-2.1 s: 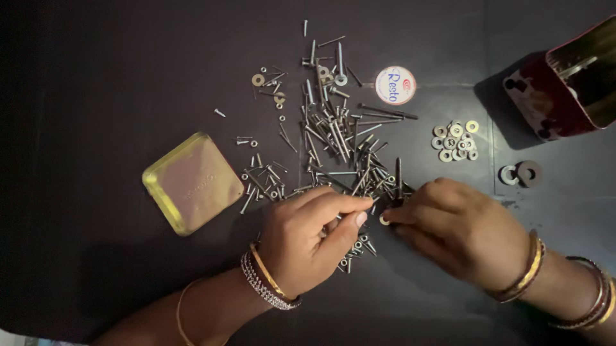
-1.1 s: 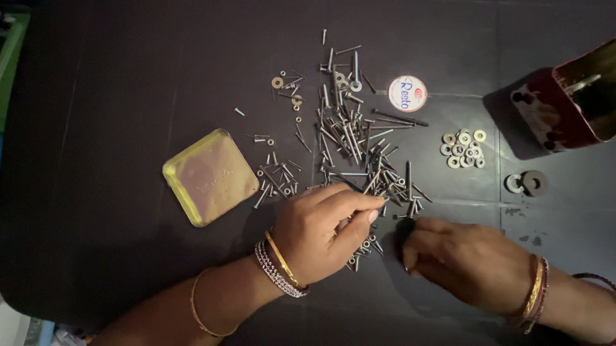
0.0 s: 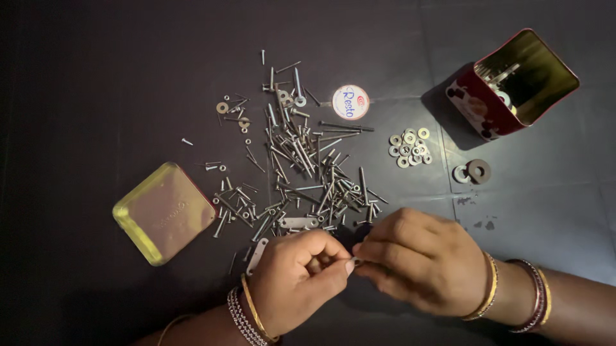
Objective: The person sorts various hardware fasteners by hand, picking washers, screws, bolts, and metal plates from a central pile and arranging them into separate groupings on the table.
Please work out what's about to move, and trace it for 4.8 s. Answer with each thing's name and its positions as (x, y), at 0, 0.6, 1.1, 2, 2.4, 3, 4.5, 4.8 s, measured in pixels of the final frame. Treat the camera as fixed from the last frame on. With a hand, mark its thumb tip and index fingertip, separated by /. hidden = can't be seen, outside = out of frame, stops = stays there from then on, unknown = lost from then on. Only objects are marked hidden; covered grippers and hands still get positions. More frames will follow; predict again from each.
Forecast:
small metal washer: (355, 261) (421, 132) (417, 132) stops
small brass-tinted washer: (244, 122) (244, 122) (244, 122) hidden hidden hidden (351, 242) (353, 244)
left hand: (350, 265)/(343, 265) (326, 239)/(330, 223) (328, 237)/(330, 225) (265, 152)/(223, 101) (247, 175)/(254, 153) (255, 194)/(259, 191) (349, 252)/(334, 246) (346, 252)/(330, 248)
right hand: (364, 274)/(360, 249) (423, 143)/(429, 127) (429, 140)/(428, 125) (385, 218)/(361, 208) (387, 219)/(361, 207) (384, 224)/(359, 210) (368, 252)/(355, 233) (369, 257)/(361, 236)

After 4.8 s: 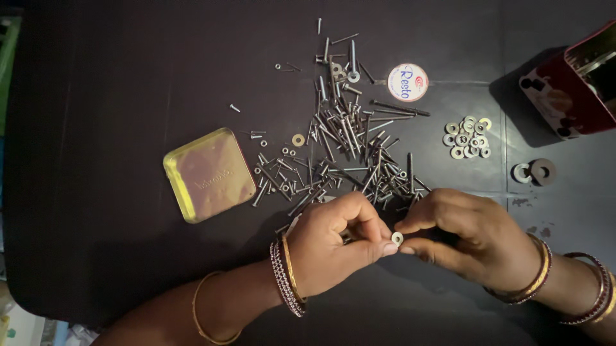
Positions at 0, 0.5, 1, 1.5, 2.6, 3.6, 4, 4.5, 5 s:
small brass-tinted washer: (397, 238) (396, 234) (398, 240) (480, 127) hidden hidden hidden hidden hidden
wide brass washer: (298, 140) (298, 140) (298, 140) (298, 140) (291, 138) (356, 199) (387, 227) (388, 221) (398, 230)
left hand: (389, 244)/(373, 238) (386, 238)/(371, 232) (391, 244)/(378, 239) (383, 231)/(384, 223) (292, 138)/(289, 134) (314, 165)/(308, 163) (377, 230)/(389, 217) (383, 213)/(385, 218) (389, 228)/(389, 233)
right hand: (411, 253)/(405, 231) (411, 252)/(402, 224) (405, 253)/(399, 228) (488, 141)/(493, 123) (412, 277)/(398, 256) (406, 242)/(391, 228) (408, 240)/(396, 225) (405, 231)/(404, 190) (404, 244)/(405, 220)

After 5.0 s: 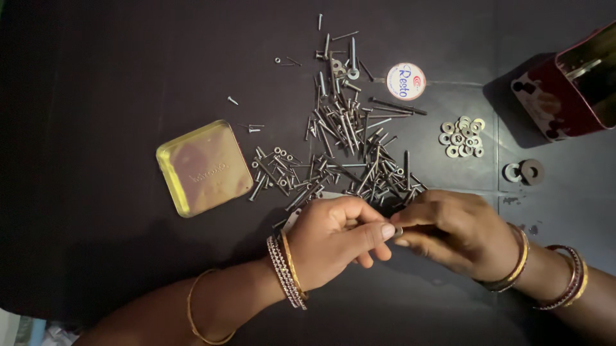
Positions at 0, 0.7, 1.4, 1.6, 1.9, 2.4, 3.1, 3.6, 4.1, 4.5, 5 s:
wide brass washer: (397, 232) (393, 235) (397, 237) (398, 245) (398, 242) (488, 134) (482, 130) (481, 129) hidden hidden hidden
left hand: (388, 229)/(388, 234) (382, 239)/(388, 242) (388, 245)/(385, 242) (390, 254)/(390, 248) (393, 254)/(392, 248) (386, 235)/(386, 225) (388, 242)/(389, 227) (388, 244)/(389, 231) (387, 243)/(388, 228) (278, 114)/(278, 100) (272, 110)/(278, 97)
right hand: (402, 245)/(404, 221) (408, 246)/(400, 228) (412, 253)/(403, 231) (409, 266)/(410, 238) (416, 255)/(414, 233) (493, 147)/(500, 126) (492, 143)/(492, 125) (490, 141)/(491, 118) (508, 129)/(496, 114) (493, 176)/(474, 162) (426, 242)/(401, 228)

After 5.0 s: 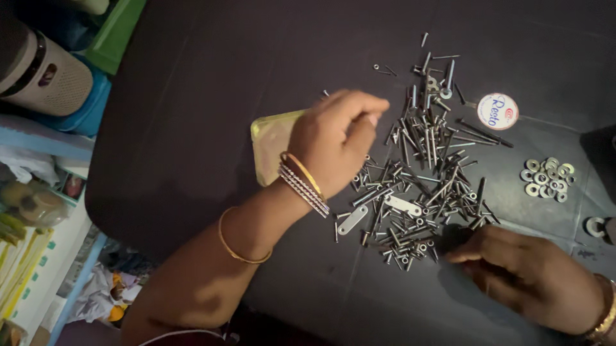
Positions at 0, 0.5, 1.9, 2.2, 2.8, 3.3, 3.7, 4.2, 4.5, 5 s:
bright silver washer: (446, 93) (446, 93) (446, 93) (446, 93) (446, 93) (446, 93) (446, 93) (446, 93) (446, 93) (447, 165)
left hand: (375, 116)/(383, 106) (396, 137)/(398, 93) (428, 122)/(414, 106) (421, 110)/(415, 101) (447, 96)/(448, 102) (430, 114)/(435, 114) (439, 95)/(443, 76) (436, 87)/(437, 87) (429, 152)/(420, 141) (434, 99)/(426, 94)
right hand: (480, 281)/(455, 259) (468, 264)/(452, 252) (473, 267)/(456, 255) stops

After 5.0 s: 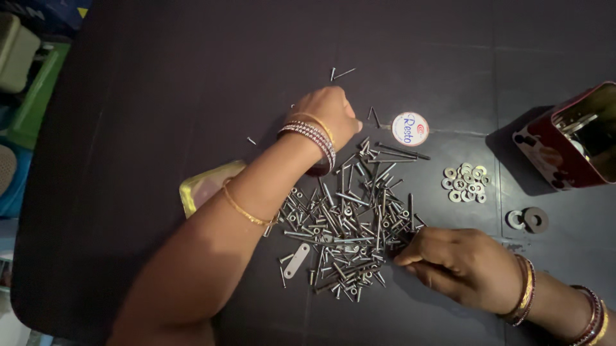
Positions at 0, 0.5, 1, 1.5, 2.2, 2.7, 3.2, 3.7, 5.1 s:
bright silver washer: (376, 184) (389, 254) (411, 238) (415, 238) (411, 245) (408, 241) (411, 243) (414, 241) (492, 172)
left hand: (357, 123)/(349, 120) (390, 254)/(388, 236) (402, 250)/(399, 238) (397, 256)/(399, 237) (393, 255)/(396, 237) (392, 258)/(395, 235) (394, 259)/(394, 239) (398, 264)/(395, 251) (394, 257)/(397, 246)
right hand: (420, 273)/(402, 263) (409, 275)/(398, 258) (419, 270)/(421, 242) (418, 260)/(414, 239) (418, 265)/(414, 246) (417, 260)/(411, 237) (418, 265)/(412, 246) (421, 263)/(420, 246) (492, 188)/(499, 176)

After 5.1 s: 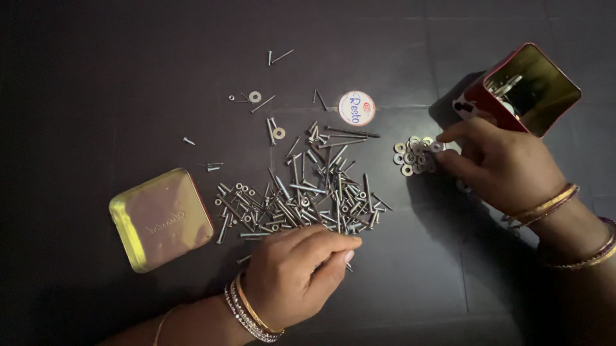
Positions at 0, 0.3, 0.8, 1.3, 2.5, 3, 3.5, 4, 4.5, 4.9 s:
pale brass washer: (278, 133) (278, 133) (278, 133) hidden (341, 234) (354, 236) (358, 245) (369, 243) (371, 239) (376, 231)
left hand: (349, 251)/(350, 240) (350, 252)/(354, 243) (277, 174)/(277, 146) (265, 173)/(273, 157) (336, 243)/(345, 229) (345, 244)/(345, 237) (346, 252)/(342, 225) (353, 261)/(350, 245) (351, 266)/(354, 238) (351, 267)/(356, 225)
right hand: (441, 157)/(447, 143) (436, 159)/(439, 145) (437, 164)/(437, 152) (379, 269)/(368, 259) (377, 257)/(363, 242) (373, 250)/(364, 234) (372, 261)/(356, 235) (379, 255)/(373, 234) (383, 252)/(381, 231) (383, 245)/(382, 221)

